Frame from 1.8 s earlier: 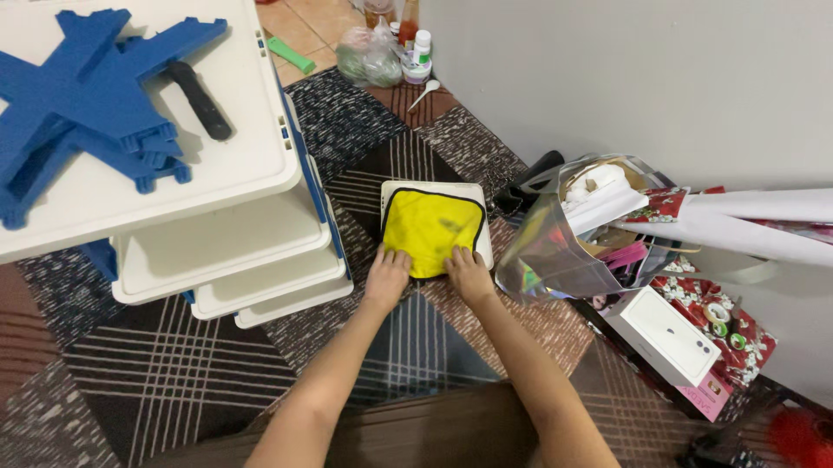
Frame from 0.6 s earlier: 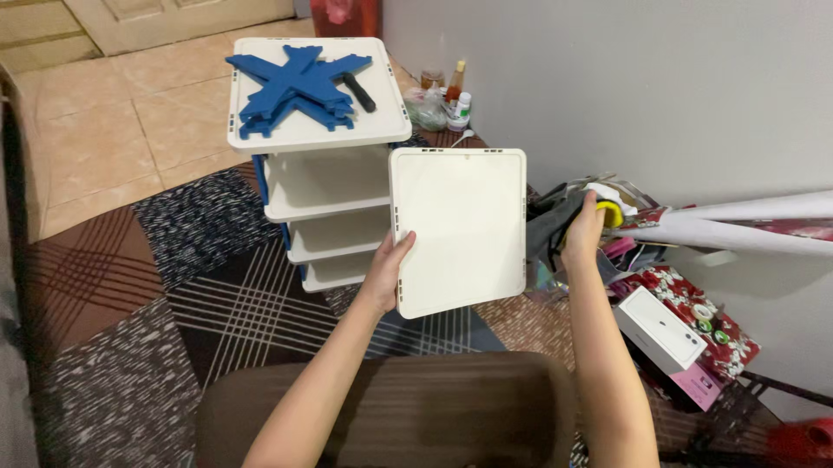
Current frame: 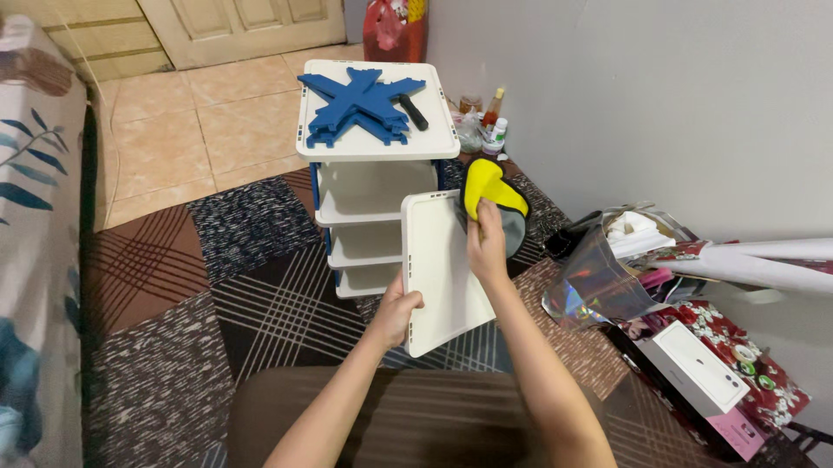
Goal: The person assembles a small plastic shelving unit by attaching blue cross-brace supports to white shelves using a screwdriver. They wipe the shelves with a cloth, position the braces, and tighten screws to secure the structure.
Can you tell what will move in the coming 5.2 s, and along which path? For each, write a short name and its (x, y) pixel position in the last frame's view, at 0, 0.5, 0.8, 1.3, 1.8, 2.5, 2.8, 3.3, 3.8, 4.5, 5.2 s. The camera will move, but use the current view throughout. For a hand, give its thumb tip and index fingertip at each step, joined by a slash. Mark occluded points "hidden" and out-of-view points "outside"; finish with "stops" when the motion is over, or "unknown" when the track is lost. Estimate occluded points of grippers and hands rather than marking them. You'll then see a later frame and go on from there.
yellow and gray cloth: (493, 205) (505, 197) (494, 203) (493, 205) (491, 205) (496, 209) (492, 211) (492, 213) (503, 214) (493, 221) (481, 231)
left hand: (421, 300)/(426, 262) (427, 297)/(434, 262) (432, 297)/(437, 264) (431, 296)/(436, 259) (432, 299)/(437, 256) (432, 299)/(439, 259) (431, 299)/(437, 259) (432, 299)/(437, 258) (434, 299)/(440, 260) (430, 300)/(436, 261) (426, 275)/(427, 250)
right hand: (475, 218)/(479, 201) (489, 211)/(490, 203) (480, 211)/(488, 199) (479, 215)/(485, 205) (478, 218)/(480, 211) (480, 222)/(486, 212) (477, 226)/(483, 213) (475, 225)/(487, 212) (477, 223)/(487, 213) (473, 224)/(477, 216) (448, 240)/(448, 227)

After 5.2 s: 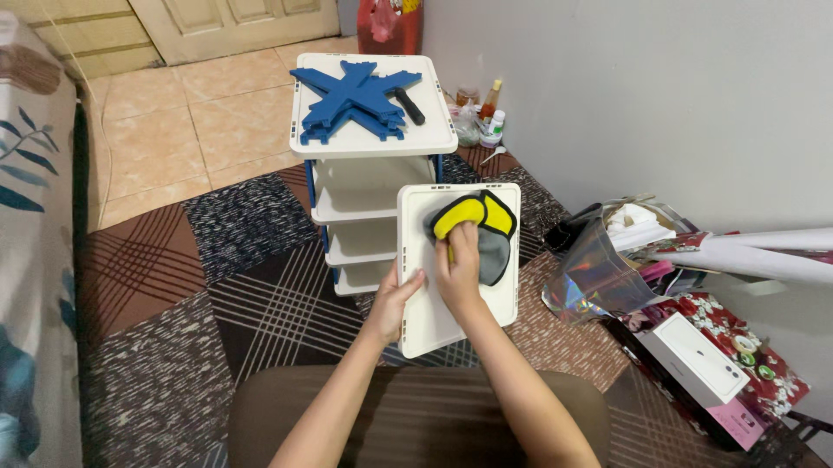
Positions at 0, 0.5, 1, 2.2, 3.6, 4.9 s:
yellow and gray cloth: (478, 227) (479, 229) (523, 220) (516, 222) (520, 223) (497, 225)
white plastic shelf panel: (458, 268) (461, 269) (459, 276) (456, 276) (446, 256) (411, 188)
left hand: (423, 273)/(424, 248) (425, 274)/(428, 249) (423, 281)/(431, 260) (425, 283)/(433, 259) (407, 267)/(411, 243) (366, 231)/(371, 211)
right hand: (445, 237)/(444, 224) (443, 240)/(444, 225) (500, 222)/(509, 213) (495, 223)/(503, 215) (498, 229)/(511, 218) (488, 250)/(486, 237)

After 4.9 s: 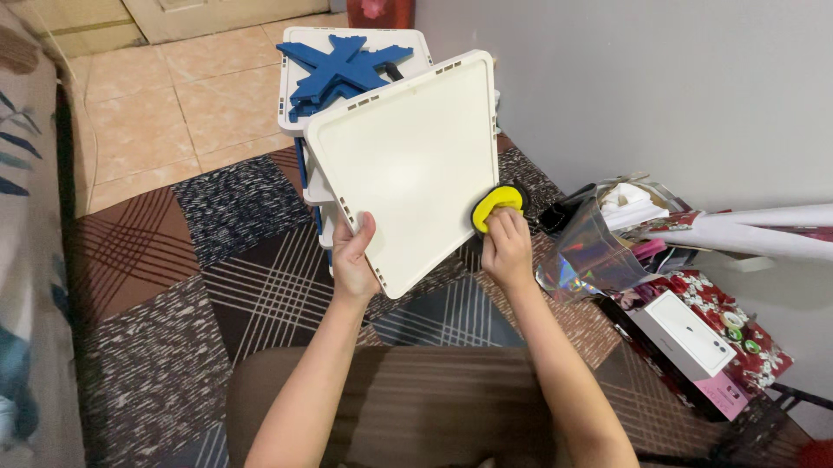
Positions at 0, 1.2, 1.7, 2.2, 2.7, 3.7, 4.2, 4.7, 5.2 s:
yellow and gray cloth: (498, 207) (428, 262) (435, 277) (436, 236) (467, 212) (551, 229) (590, 230) (466, 229) (448, 202)
white plastic shelf panel: (410, 169) (440, 173) (426, 184) (460, 192) (468, 217) (471, 180) (518, 204) (469, 202) (480, 243)
left hand: (364, 213)/(369, 192) (387, 238)/(414, 210) (374, 218)/(383, 197) (413, 234)/(418, 212) (431, 251)/(432, 223) (384, 198)/(385, 170) (446, 231)/(442, 189) (436, 253)/(430, 209) (444, 275)/(436, 235)
right hand: (488, 232)/(486, 220) (420, 230)/(421, 227) (438, 269)/(440, 265) (421, 248)/(434, 209) (451, 216)/(477, 179) (529, 255)/(542, 240) (605, 197)/(602, 186) (450, 250)/(452, 236) (441, 236)/(439, 213)

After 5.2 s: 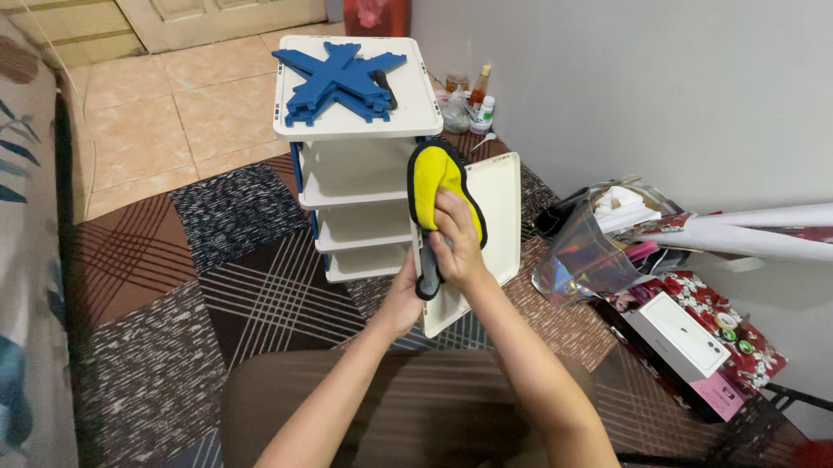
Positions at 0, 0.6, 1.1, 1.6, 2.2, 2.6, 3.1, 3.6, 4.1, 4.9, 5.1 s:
yellow and gray cloth: (439, 202) (461, 225) (515, 252) (549, 269) (519, 200) (494, 203) (494, 203) (494, 203) (494, 203) hidden hidden
white plastic shelf panel: (471, 243) (453, 202) (496, 211) (474, 264) (440, 291) (448, 285) (451, 283) (473, 261) (460, 266) stops
black-handled screwdriver: (385, 91) (385, 91) (385, 91) (385, 91) (385, 91) (385, 91) (385, 91) (385, 91) (385, 91) (445, 79) (453, 76)
left hand: (436, 274)/(428, 235) (430, 242)/(432, 220) (488, 264)/(496, 227) (447, 302)/(492, 292) (417, 319)/(449, 307) (451, 304)/(449, 257) (447, 256)/(434, 227) (451, 257)/(447, 229) (371, 122)/(377, 123) (291, 93)/(302, 97) (299, 98)/(307, 101)
right hand: (432, 236)/(430, 213) (444, 248)/(456, 212) (493, 232)/(480, 229) (553, 257)/(554, 246) (537, 191)/(538, 186) (496, 262)/(514, 263) (501, 258)/(510, 254) (487, 242)/(498, 229) (459, 85)/(458, 81) (430, 90)/(447, 93) (428, 98)/(450, 91)

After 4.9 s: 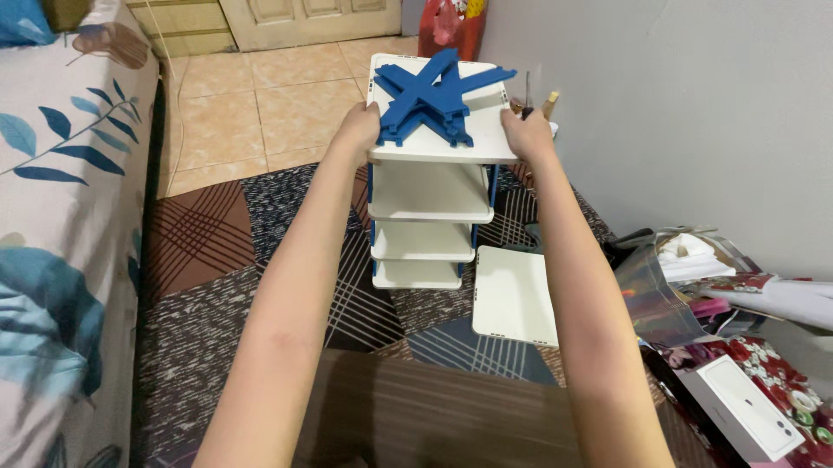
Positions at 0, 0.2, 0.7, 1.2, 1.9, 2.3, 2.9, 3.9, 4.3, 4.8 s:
white and blue shelving unit: (432, 172) (437, 178) (443, 181) (450, 168) (437, 189) (438, 184) (441, 181) (442, 191) (448, 193) (443, 198)
black-handled screwdriver: (527, 104) (537, 102) (542, 105) (549, 127) (530, 122) (531, 118) (472, 77) (560, 84) (487, 113) (461, 119)
blue cross brace: (427, 94) (427, 94) (427, 94) (427, 94) (456, 135) (437, 109) (452, 63) (545, 63) (455, 96) (436, 102)
left hand: (374, 105)/(382, 109) (382, 111)/(387, 114) (378, 116)/(384, 108) (393, 131)/(381, 112) (427, 146)/(430, 116) (418, 124)/(420, 94) (405, 96)/(383, 68) (397, 150)/(393, 156) stops
right hand: (509, 114)/(525, 118) (507, 122)/(530, 117) (515, 123)/(538, 118) (519, 138)/(541, 138) (510, 135)/(525, 138) (506, 129)/(526, 134) (443, 86)/(464, 94) (528, 81)/(545, 91) (447, 122)/(472, 120) (431, 127)/(454, 123)

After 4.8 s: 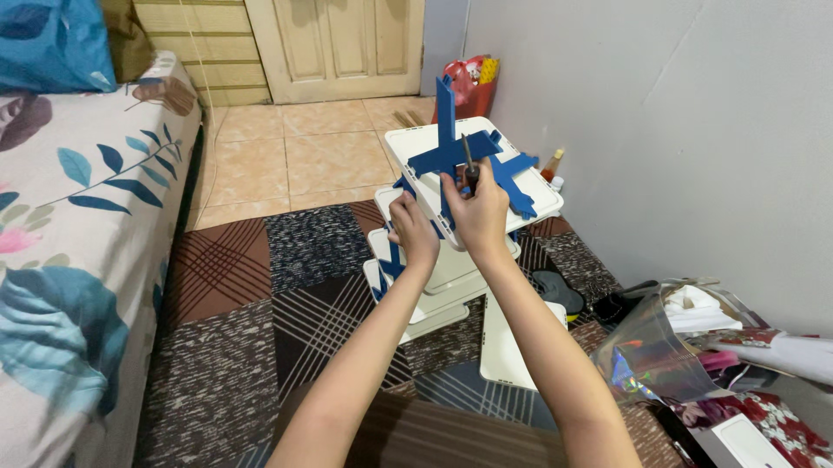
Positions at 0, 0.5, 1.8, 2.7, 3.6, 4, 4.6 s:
white and blue shelving unit: (453, 241) (451, 241) (432, 225) stops
black-handled screwdriver: (471, 169) (468, 167) (436, 54) (395, 115) (405, 41) (386, 37) (397, 51)
blue cross brace: (449, 153) (446, 155) (392, 133) (390, 138) (386, 142) stops
left hand: (407, 197)/(412, 200) (405, 197)/(410, 201) (409, 180)/(376, 132) (408, 185)/(372, 136) stops
right hand: (444, 175)/(465, 172) (439, 177)/(460, 170) (438, 76)/(434, 65) (407, 107)/(393, 97) (414, 14)/(417, 18) (402, 16)/(410, 30) (403, 33)/(404, 44)

